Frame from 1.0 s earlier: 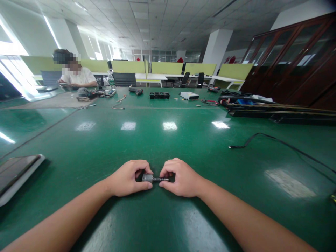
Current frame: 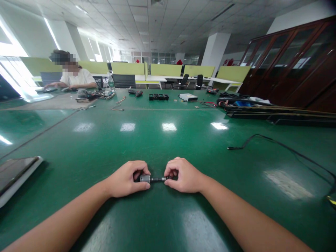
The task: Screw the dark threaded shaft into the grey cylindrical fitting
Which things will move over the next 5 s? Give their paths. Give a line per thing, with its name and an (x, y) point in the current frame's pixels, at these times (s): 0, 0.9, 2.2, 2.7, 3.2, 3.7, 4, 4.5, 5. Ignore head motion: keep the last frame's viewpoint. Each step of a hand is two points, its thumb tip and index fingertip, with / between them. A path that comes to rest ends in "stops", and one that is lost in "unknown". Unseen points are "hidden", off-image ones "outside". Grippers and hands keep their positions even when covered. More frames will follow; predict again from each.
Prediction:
dark threaded shaft: (171, 178) (162, 181) (162, 182) (163, 182) (164, 181) (173, 176) (170, 179) (164, 180) (163, 181)
right hand: (167, 183)/(168, 181) (158, 187)/(155, 181) (157, 189)/(154, 182) (156, 189)/(155, 184) (159, 188)/(159, 184) (169, 182)/(169, 181) (167, 185)/(166, 183) (161, 185)/(155, 180) (158, 185)/(154, 184)

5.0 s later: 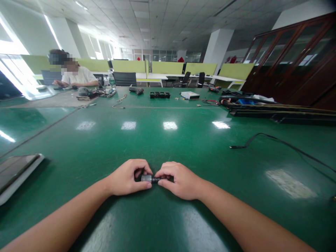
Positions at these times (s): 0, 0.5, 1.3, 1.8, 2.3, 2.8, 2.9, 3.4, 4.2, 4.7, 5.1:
dark threaded shaft: (164, 179) (163, 181) (164, 180) (165, 180) (168, 179) (175, 173) (173, 175) (167, 178) (165, 178) stops
right hand: (159, 184)/(154, 182) (158, 189)/(154, 181) (158, 188)/(155, 182) (159, 188)/(158, 182) (161, 184)/(163, 182) (170, 178)/(171, 177) (168, 180)/(169, 179) (166, 183)/(156, 173) (159, 183)/(158, 179) stops

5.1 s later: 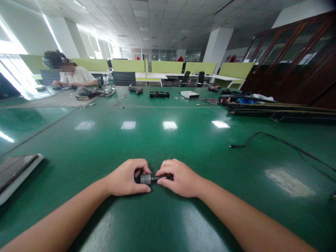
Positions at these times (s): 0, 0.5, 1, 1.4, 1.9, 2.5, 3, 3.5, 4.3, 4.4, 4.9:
dark threaded shaft: (163, 178) (162, 178) (163, 178) (164, 178) (165, 179) (172, 173) (168, 175) (165, 177) (164, 177) stops
left hand: (150, 191)/(147, 179) (150, 189)/(147, 178) (151, 187)/(148, 178) (150, 187)/(149, 178) (150, 186)/(147, 179) (150, 182)/(144, 177) (151, 183)/(146, 178) (151, 183)/(147, 178) (150, 188)/(148, 178) (151, 189)/(148, 177) (152, 185)/(149, 178)
right hand: (158, 183)/(155, 180) (159, 186)/(155, 178) (156, 185)/(153, 178) (158, 185)/(155, 180) (159, 184)/(160, 181) (168, 177)/(168, 176) (164, 179)/(160, 176) (169, 178)/(157, 172) (159, 183)/(154, 179) stops

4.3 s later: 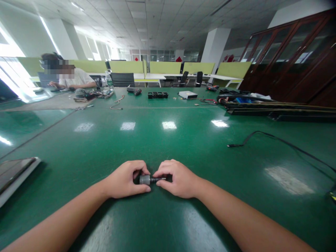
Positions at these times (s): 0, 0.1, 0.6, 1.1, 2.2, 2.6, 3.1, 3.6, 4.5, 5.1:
dark threaded shaft: (163, 178) (162, 179) (162, 180) (161, 182) (164, 179) (172, 172) (169, 175) (164, 178) (161, 179) (161, 181)
right hand: (157, 184)/(153, 180) (157, 186)/(153, 180) (157, 186)/(153, 181) (155, 189)/(151, 183) (158, 185)/(157, 182) (169, 175)/(168, 175) (165, 180)/(163, 178) (160, 183)/(154, 175) (157, 185)/(152, 181) (157, 187)/(153, 183)

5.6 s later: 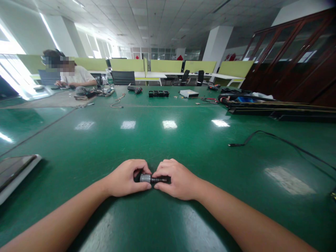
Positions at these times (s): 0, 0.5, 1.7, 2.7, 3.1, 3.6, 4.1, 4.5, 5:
dark threaded shaft: (162, 180) (162, 180) (163, 180) (162, 179) (162, 179) (162, 179) (162, 179) (163, 179) (168, 175)
right hand: (156, 188)/(151, 181) (156, 187)/(155, 182) (158, 185)/(157, 182) (157, 185)/(157, 181) (157, 185)/(157, 181) (157, 184)/(157, 181) (158, 185)/(156, 181) (159, 184)/(158, 182) (165, 178)/(163, 177)

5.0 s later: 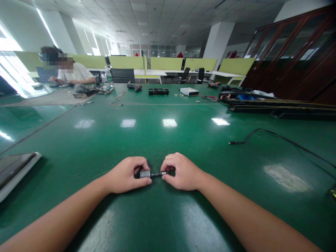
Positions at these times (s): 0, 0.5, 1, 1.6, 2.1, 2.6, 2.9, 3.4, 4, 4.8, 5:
dark threaded shaft: (168, 172) (172, 169) (163, 175) (163, 176) (164, 176) (174, 164) (173, 170) (164, 175) stops
right hand: (165, 176)/(164, 174) (169, 173)/(167, 173) (159, 180)/(155, 175) (157, 184)/(154, 178) (157, 182)/(158, 178) (171, 167)/(171, 167) (169, 173)/(170, 172) (162, 182)/(154, 175) (159, 181)/(154, 177) stops

